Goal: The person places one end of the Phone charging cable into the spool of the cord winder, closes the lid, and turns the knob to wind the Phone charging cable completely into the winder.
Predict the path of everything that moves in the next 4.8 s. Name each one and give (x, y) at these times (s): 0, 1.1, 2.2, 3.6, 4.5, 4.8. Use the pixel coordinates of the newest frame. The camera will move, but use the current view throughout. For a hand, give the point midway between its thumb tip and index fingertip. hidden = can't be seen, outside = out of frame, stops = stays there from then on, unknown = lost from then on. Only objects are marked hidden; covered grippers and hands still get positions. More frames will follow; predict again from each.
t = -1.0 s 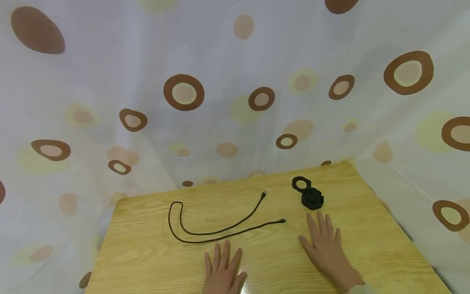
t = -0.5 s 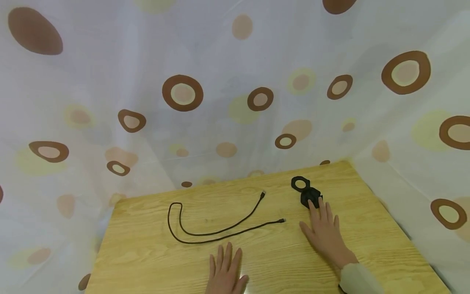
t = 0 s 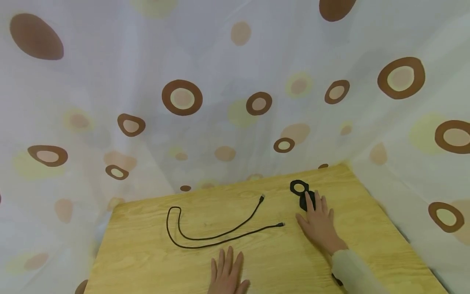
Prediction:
black cord winder with hinged lid: (307, 198) (307, 200) (306, 219) (308, 223) (308, 227) (308, 231)
left hand: (250, 260) (255, 264) (256, 262) (300, 223) (307, 228) (306, 232)
right hand: (303, 201) (304, 199) (303, 219) (315, 221) (313, 225) (314, 230)

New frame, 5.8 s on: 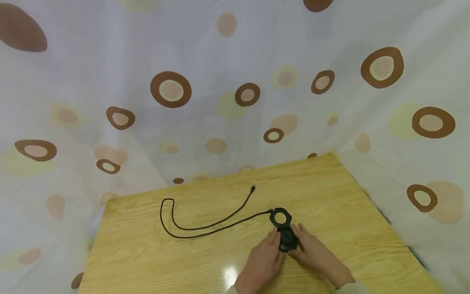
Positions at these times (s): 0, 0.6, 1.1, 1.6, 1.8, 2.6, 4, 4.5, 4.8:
black cord winder with hinged lid: (286, 235) (275, 240) stops
left hand: (285, 238) (276, 243) (275, 243) (275, 239) (277, 238) (277, 241) (277, 241) (276, 239) (269, 232)
right hand: (292, 235) (281, 238) (280, 237) (278, 239) (278, 240) (279, 241) (281, 237) (282, 233) (283, 224)

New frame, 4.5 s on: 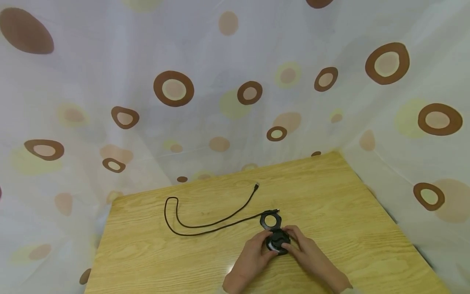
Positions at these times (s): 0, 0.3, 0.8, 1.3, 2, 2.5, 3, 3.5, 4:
left hand: (280, 237) (272, 230) (260, 221) (255, 218) (254, 220) (253, 220) (259, 224) (268, 227) (270, 236)
right hand: (285, 231) (286, 223) (287, 215) (282, 208) (282, 215) (281, 214) (282, 215) (285, 219) (286, 229)

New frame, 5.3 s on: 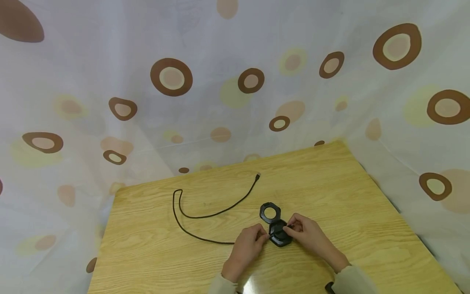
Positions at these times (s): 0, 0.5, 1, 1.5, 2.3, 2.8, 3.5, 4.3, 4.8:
left hand: (272, 233) (273, 234) (272, 235) (272, 234) (272, 234) (272, 235) (271, 235) (281, 220) (283, 222)

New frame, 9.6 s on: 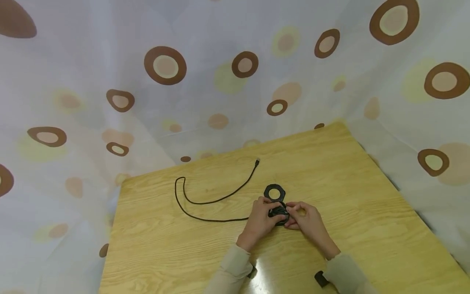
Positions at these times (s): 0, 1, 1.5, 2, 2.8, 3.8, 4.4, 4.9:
black phone charging cable: (181, 177) (180, 177) (180, 178) (181, 178) (181, 178) (197, 178) (208, 178) (208, 178)
right hand: (291, 209) (291, 211) (290, 209) (291, 209) (291, 209) (316, 203) (324, 198) (294, 206)

